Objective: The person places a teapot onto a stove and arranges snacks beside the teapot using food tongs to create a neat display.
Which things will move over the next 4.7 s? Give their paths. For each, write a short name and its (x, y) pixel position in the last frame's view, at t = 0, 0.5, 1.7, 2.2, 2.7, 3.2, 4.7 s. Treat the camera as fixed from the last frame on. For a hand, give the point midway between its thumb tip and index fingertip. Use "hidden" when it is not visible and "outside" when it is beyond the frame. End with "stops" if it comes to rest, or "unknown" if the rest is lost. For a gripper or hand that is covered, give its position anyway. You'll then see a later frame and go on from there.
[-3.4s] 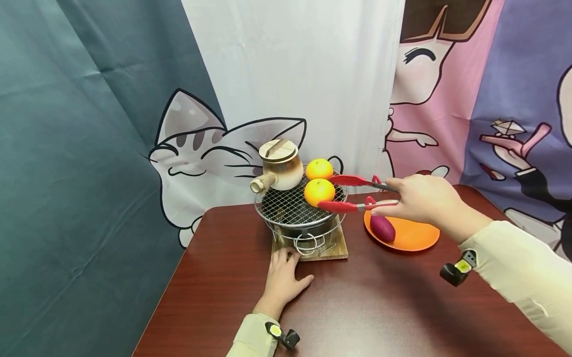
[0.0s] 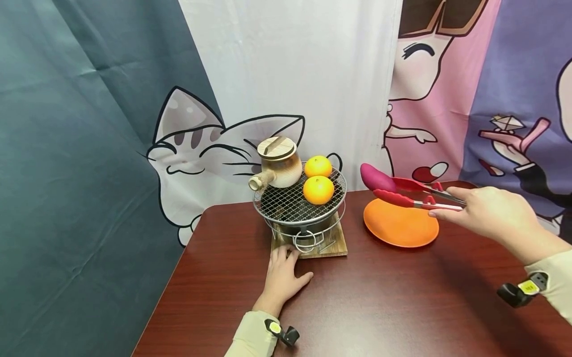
red food tongs: (420, 196) (407, 190) (340, 203) (324, 213) (320, 216) (319, 216) (389, 163)
purple sweet potato: (377, 178) (360, 172) (292, 190) (285, 199) (285, 205) (285, 206) (291, 204)
right hand: (440, 199) (430, 195) (360, 211) (343, 221) (342, 231) (342, 231) (412, 173)

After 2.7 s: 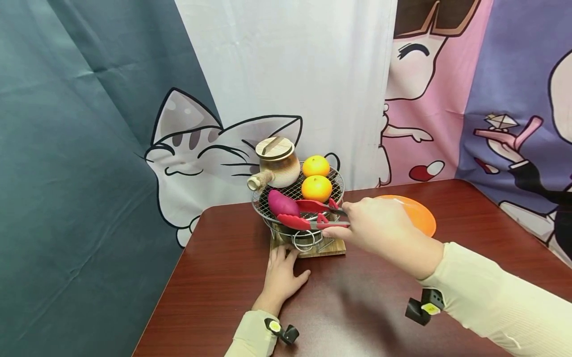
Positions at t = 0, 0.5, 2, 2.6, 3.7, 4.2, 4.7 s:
red food tongs: (318, 215) (318, 215) (386, 162) (438, 166) (470, 204) (471, 214) (468, 220)
right hand: (340, 229) (341, 229) (408, 171) (464, 180) (488, 221) (486, 233) (486, 238)

